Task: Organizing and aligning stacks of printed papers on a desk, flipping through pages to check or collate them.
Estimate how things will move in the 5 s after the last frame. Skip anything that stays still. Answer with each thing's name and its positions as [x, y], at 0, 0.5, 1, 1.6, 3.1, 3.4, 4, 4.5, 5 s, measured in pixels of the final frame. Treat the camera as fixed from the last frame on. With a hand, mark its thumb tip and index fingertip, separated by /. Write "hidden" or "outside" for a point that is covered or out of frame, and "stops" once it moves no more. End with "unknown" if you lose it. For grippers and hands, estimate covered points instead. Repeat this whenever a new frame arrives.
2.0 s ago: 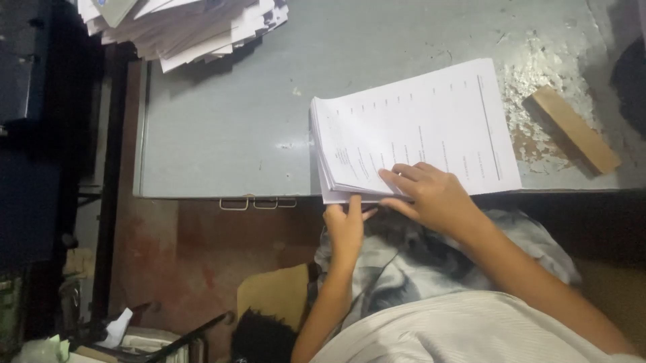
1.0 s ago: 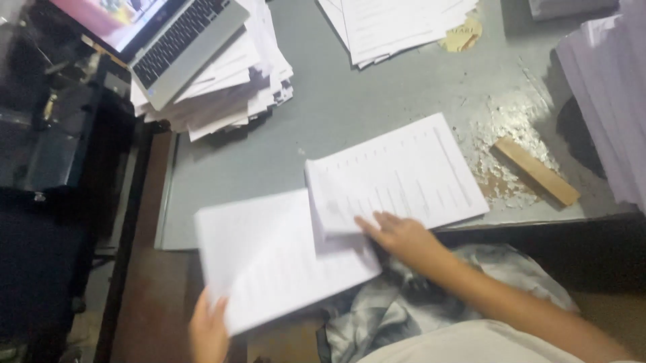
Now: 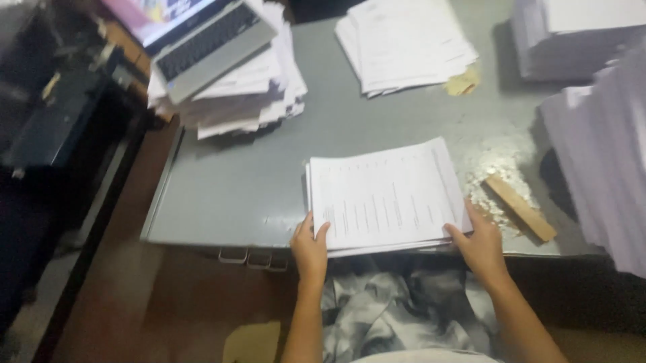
folded printed sheets: [386, 197] [386, 198] [381, 207] [386, 230] [376, 181] stops
wooden block: [519, 208] [519, 208] [519, 208] [519, 208] [519, 208] [519, 208] [510, 203] [413, 230] [510, 221]
left hand: [328, 226]/[312, 212] [327, 238]/[317, 235] [307, 234]/[305, 232] [328, 258]/[335, 240] [345, 237]/[357, 215] [359, 247]/[367, 225] [373, 251]/[371, 225] stops
right hand: [447, 226]/[465, 199] [438, 233]/[463, 203] [455, 219]/[463, 210] [447, 252]/[428, 232] [431, 222]/[441, 181] [383, 246]/[370, 228] [501, 217]/[504, 193] [402, 232]/[375, 228] [509, 236]/[487, 221]

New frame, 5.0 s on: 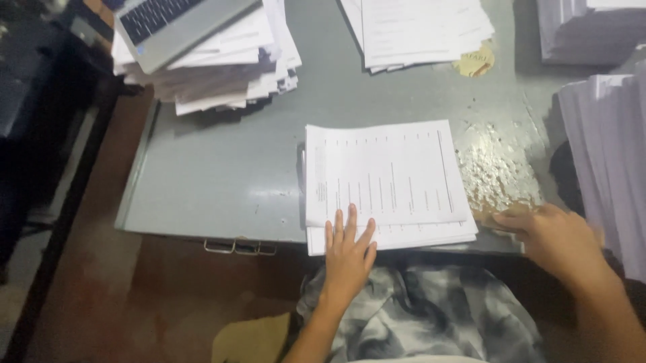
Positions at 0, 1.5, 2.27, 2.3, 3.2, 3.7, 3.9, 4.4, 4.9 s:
stack of printed papers: [389, 212] [389, 212] [389, 212] [389, 212] [387, 200] [389, 251] [398, 262] [426, 175] [418, 188]
folded printed sheets: [384, 174] [386, 177] [384, 172] [384, 173] [386, 182] [386, 236] [395, 249] hidden hidden
wooden block: [520, 222] [330, 227] [488, 221] [502, 224] [570, 210] stops
left hand: [376, 244]/[374, 219] [401, 246]/[399, 223] [358, 233]/[364, 216] [358, 233]/[364, 216] [322, 228]/[307, 210] [313, 254]/[322, 249] [325, 265]/[324, 254] [332, 214]/[319, 194] [337, 201]/[310, 180]
right hand: [520, 239]/[496, 221] [327, 236]/[311, 238] [439, 227]/[432, 219] [460, 231]/[443, 219] [451, 219]/[461, 194] [483, 257]/[482, 264] [463, 268]/[455, 265] [485, 216]/[494, 212] [472, 198]/[491, 179]

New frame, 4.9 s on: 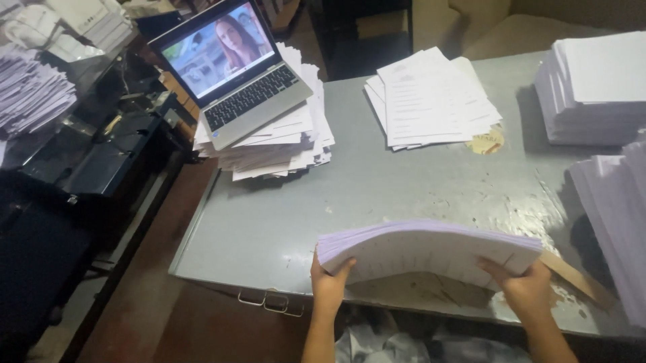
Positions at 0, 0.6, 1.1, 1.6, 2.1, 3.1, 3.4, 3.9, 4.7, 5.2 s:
stack of printed papers: [426, 249] [431, 259] [433, 257] [408, 249] [415, 249] [403, 233] [406, 237] [408, 236] [406, 236] [400, 240]
wooden block: [573, 277] [573, 277] [573, 277] [562, 266] [509, 271] [370, 280] [342, 249] [359, 264] [450, 247] [463, 228]
left hand: [355, 259]/[333, 240] [355, 272]/[352, 267] [353, 281]/[357, 275] [363, 292]/[357, 290] [407, 318]/[403, 314] [381, 312]/[385, 310] [387, 316]/[393, 317] [383, 314]/[387, 312] [380, 311]/[386, 314] [372, 307]/[377, 307]
right hand: [479, 261]/[498, 244] [470, 278]/[484, 265] [476, 287]/[487, 276] [499, 255]/[503, 241] [494, 276]/[480, 256] [368, 309]/[354, 295] [347, 268]/[330, 261] [349, 281]/[346, 267] [454, 262]/[441, 245] [471, 245]/[461, 227]

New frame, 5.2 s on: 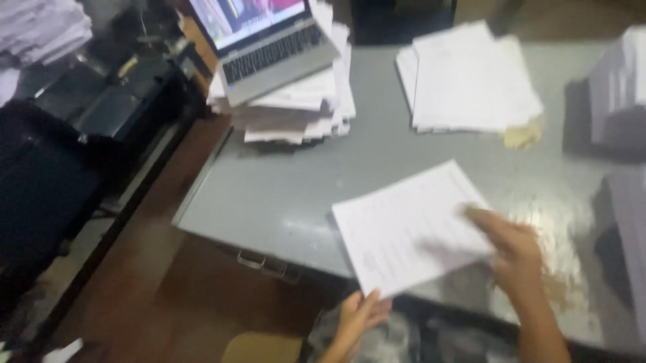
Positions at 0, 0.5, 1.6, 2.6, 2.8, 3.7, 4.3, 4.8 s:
stack of printed papers: [416, 230] [428, 231] [421, 239] [426, 226] [423, 222] [413, 243] [396, 290] [452, 277]
wooden block: [490, 227] [354, 230] [455, 241] [385, 244] [389, 260] [573, 287] stops
left hand: [376, 293]/[381, 293] [383, 302]/[385, 299] [377, 301]/[384, 300] [355, 235]/[367, 225] [356, 239]/[368, 226] [357, 294]/[365, 302] [330, 296]/[327, 284] [352, 264]/[361, 245]
right hand: [493, 245]/[485, 225] [341, 243]/[338, 242] [433, 259]/[429, 244] [374, 260]/[360, 260] [378, 283]/[366, 279] [539, 310]/[522, 320] [459, 335]/[452, 324] [514, 277]/[502, 258]

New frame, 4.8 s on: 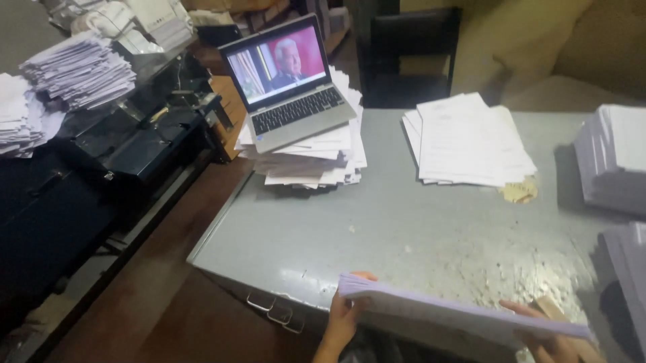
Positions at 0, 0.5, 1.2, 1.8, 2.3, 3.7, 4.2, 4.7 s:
stack of printed papers: [459, 318] [459, 313] [436, 265] [429, 284] [426, 290] hidden hidden [421, 336]
wooden block: [553, 313] [553, 313] [553, 313] [571, 330] [518, 279] [388, 288] [527, 258] [536, 260]
left hand: [365, 295]/[373, 280] [380, 303]/[375, 291] [381, 312]/[379, 300] [411, 338]/[407, 341] [420, 361]/[415, 360] unknown
right hand: [521, 324]/[508, 304] [514, 315]/[523, 296] [501, 290]/[524, 267] [557, 361]/[550, 325] [500, 296]/[500, 276] [378, 294]/[368, 282] [517, 264]/[521, 256] outside

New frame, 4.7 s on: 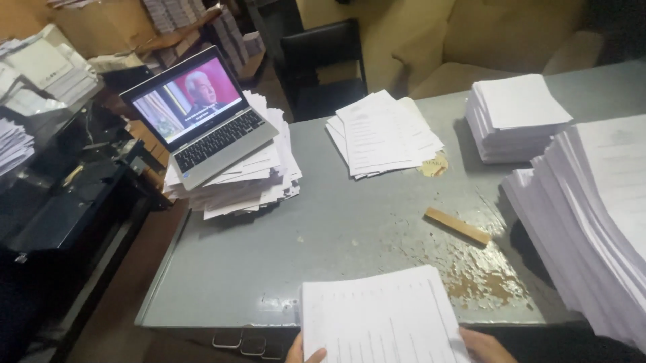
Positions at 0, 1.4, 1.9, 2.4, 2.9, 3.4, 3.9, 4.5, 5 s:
stack of printed papers: [382, 323] [405, 288] [415, 291] [413, 293] [382, 279] [371, 280] [378, 276] stops
left hand: [325, 348]/[318, 325] [316, 279]/[329, 281] [306, 297]/[323, 299] [301, 300]/[320, 305] [306, 294]/[316, 289] [308, 293]/[315, 291] [365, 327]/[353, 314] stops
right hand: [455, 340]/[443, 332] [492, 324]/[470, 292] [490, 289]/[476, 294] [504, 300]/[485, 289] [441, 285]/[443, 281] [381, 327]/[368, 310] [386, 321]/[372, 305] [383, 324]/[374, 309] [375, 318]/[373, 310]

